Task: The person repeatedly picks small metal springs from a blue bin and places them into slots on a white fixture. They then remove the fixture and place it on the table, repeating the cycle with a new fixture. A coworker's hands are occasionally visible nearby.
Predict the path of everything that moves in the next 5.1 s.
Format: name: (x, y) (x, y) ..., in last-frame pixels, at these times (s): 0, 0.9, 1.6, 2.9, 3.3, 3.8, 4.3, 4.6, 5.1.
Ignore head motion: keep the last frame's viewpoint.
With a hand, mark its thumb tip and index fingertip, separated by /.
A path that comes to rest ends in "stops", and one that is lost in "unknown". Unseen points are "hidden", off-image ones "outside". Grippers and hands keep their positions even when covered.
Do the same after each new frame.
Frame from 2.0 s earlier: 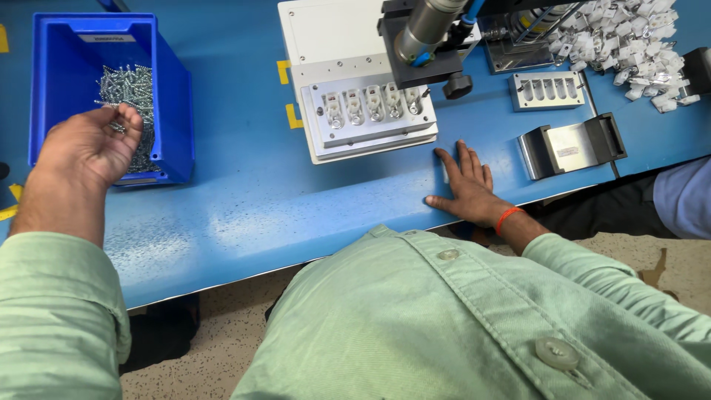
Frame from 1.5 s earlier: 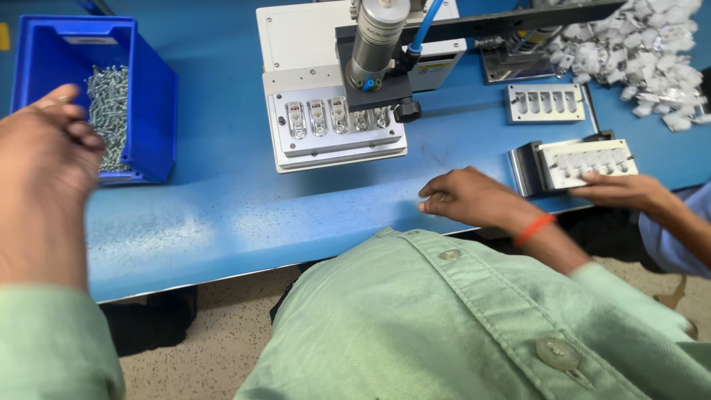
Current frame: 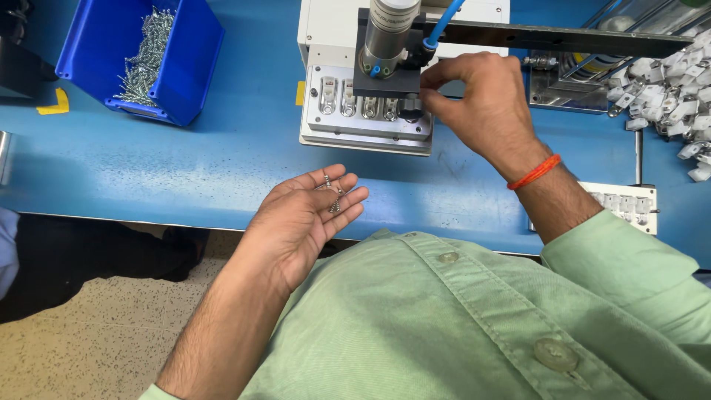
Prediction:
bunch of small metal springs: (333, 198) (398, 134) (430, 143) (457, 110) (417, 138) (378, 165) (369, 166) (370, 161) (358, 151)
left hand: (335, 190)/(342, 172) (406, 142)/(418, 108) (430, 142)/(443, 157) (445, 115)/(459, 145) (436, 129)/(449, 138) (387, 134)/(405, 157) (375, 135)/(394, 158) (377, 137)/(394, 160) (364, 123)/(381, 147)
right hand: (427, 93)/(427, 81) (409, 129)/(414, 117) (460, 119)/(450, 110) (480, 99)/(482, 84) (508, 81)/(511, 67) (474, 91)/(478, 86) (466, 107)/(476, 85) (438, 104)/(447, 85) (370, 124)/(364, 116)

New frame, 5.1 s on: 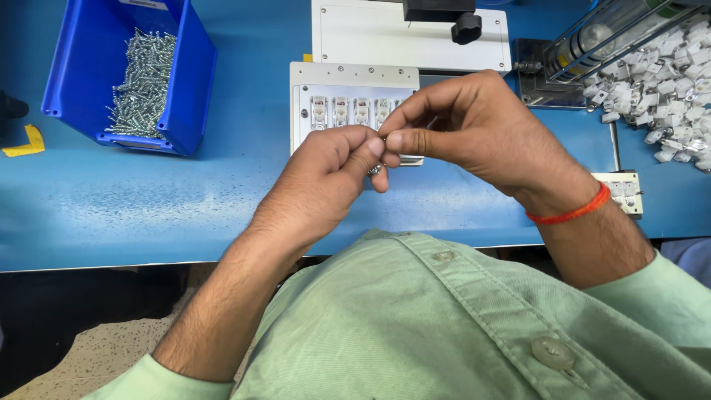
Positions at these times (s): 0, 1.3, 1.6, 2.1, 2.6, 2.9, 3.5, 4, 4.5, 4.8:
bunch of small metal springs: (375, 168) hidden (322, 114) (330, 120) (338, 127) hidden hidden hidden hidden hidden
left hand: (382, 139)/(398, 162) (347, 142)/(344, 123) (322, 121)/(323, 108) (293, 137)/(301, 129) (326, 127)/(337, 126) (284, 138)/(292, 135) (255, 146)/(268, 141) (256, 162)/(268, 156) (197, 288)/(205, 282) (202, 352)/(213, 349)
right hand: (393, 141)/(384, 133) (345, 133)/(349, 127) (356, 101)/(357, 94) (345, 115)/(348, 103) (348, 122)/(346, 112) (334, 107)/(336, 96) (334, 149)/(362, 51) (356, 165)/(335, 57) (363, 153)/(340, 48) (368, 150)/(348, 49)

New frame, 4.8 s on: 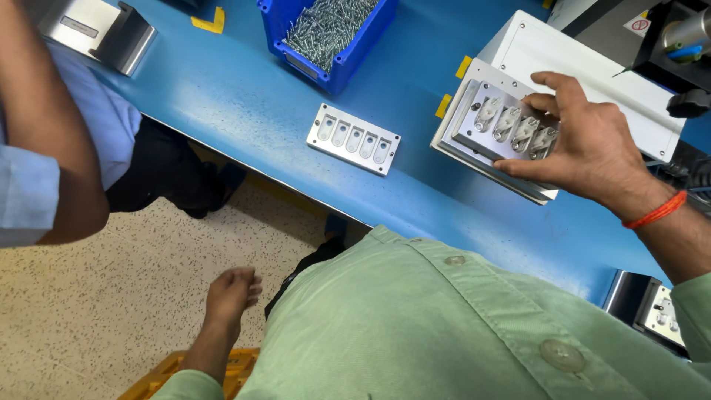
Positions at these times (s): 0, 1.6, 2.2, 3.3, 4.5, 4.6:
five-slot metal fixture with white parts: (520, 131) outside outside hidden hidden hidden
five-slot metal fixture with white parts: (664, 314) (664, 314) (664, 314) (679, 267) (504, 122) (504, 122)
empty five-slot metal fixture: (353, 139) (353, 139) (387, 150) hidden hidden hidden
pneumatic press head on black swing arm: (680, 50) (680, 50) (680, 50) (680, 50) (607, 50) (603, 44)
left hand: (248, 271)/(255, 273) (251, 318)/(256, 316) (264, 251)/(267, 252) (280, 240)/(281, 244) (280, 250)/(281, 252) (279, 252)/(279, 253)
right hand: (506, 172)/(543, 77) (292, 3)/outside (404, 190)/(397, 161) (666, 308)/(696, 249) (690, 57)/(678, 60) (682, 46)/(670, 52)

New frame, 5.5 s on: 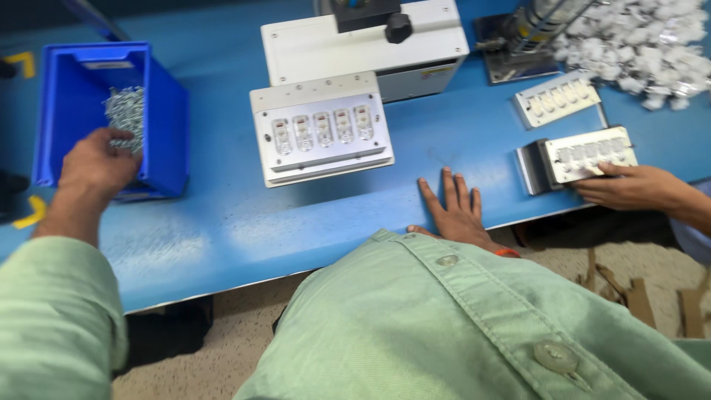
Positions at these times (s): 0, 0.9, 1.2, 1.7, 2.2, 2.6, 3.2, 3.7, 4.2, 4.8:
bunch of small metal springs: hidden (100, 130) (105, 126) (106, 128) (113, 126) (121, 124) (363, 127) (369, 137) (367, 151) (340, 178)
left hand: (140, 154)/(127, 138) (97, 129)/(108, 119) (96, 128)/(113, 119) (111, 134)/(100, 126) (112, 147)/(113, 137) (129, 131)/(130, 110) (364, 143)/(357, 89) (372, 150)/(375, 123) (377, 159)/(376, 144) (344, 189)/(351, 163)
right hand: (409, 232)/(423, 181) (414, 227)/(424, 181) (414, 227)/(424, 181) (427, 219)/(431, 187) (417, 212)/(420, 183) (431, 171)/(426, 157) (373, 137)/(371, 125) (379, 142)/(380, 130) (400, 147)/(402, 144) (404, 113)/(403, 106)

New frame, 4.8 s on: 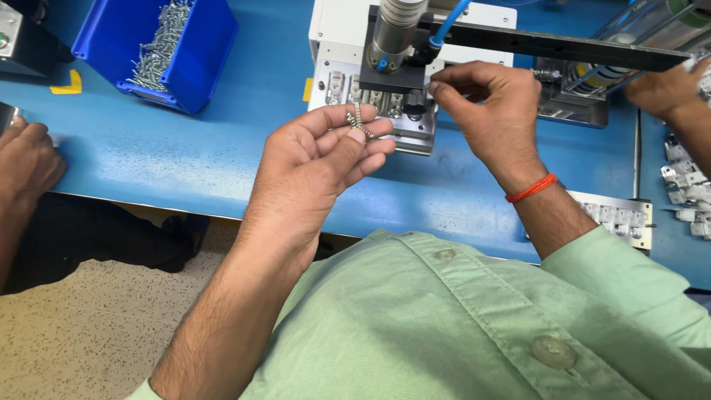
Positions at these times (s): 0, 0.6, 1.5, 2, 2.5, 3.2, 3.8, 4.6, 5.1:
bunch of small metal springs: (358, 121) (370, 116) (411, 84) (421, 81) (419, 95) (390, 86) (405, 60) (336, 85) (283, 111)
left hand: (360, 130)/(372, 112) (368, 125)/(373, 103) (409, 93)/(419, 69) (433, 84)/(448, 80) (413, 94)/(436, 100) (381, 85)/(398, 87) (389, 76)/(398, 66) (332, 97)/(341, 82) (294, 115)/(293, 110)
right hand: (437, 87)/(438, 80) (444, 100)/(442, 84) (430, 84)/(431, 66) (457, 73)/(436, 92) (488, 78)/(495, 69) (471, 76)/(484, 54) (404, 91)/(419, 63) (455, 70)/(462, 59) (363, 87)/(369, 77)

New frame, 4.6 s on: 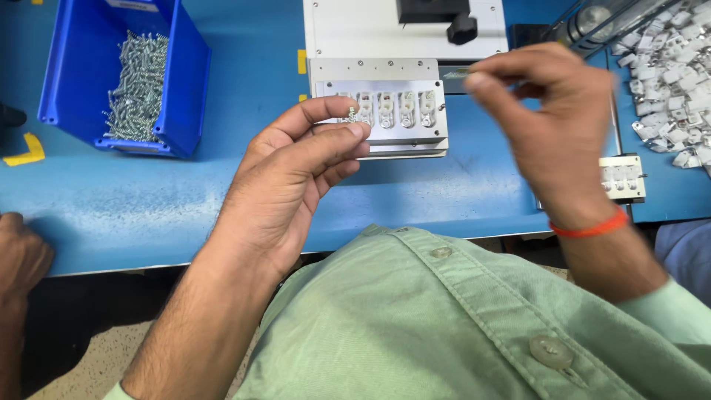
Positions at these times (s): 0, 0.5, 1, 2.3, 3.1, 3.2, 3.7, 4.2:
five-slot metal fixture with white parts: (386, 110) (386, 110) (386, 110) (386, 110) (386, 110) (386, 110) (386, 110) (349, 104)
bunch of small metal springs: (353, 112) (298, 145) (323, 128) hidden hidden hidden hidden hidden
left hand: (353, 127)/(355, 107) (311, 149)/(307, 141) (335, 135)/(341, 126) (306, 130)/(326, 130) (275, 172)/(295, 169) (268, 184)/(285, 181) (247, 227)/(261, 240) (233, 307)/(245, 309)
right hand: (473, 79)/(479, 67) (367, 100)/(372, 90) (353, 132)/(351, 118) (334, 113)/(325, 92) (324, 92)/(326, 86) (321, 94)/(325, 87) (320, 102)/(322, 95) (356, 148)/(340, 72)

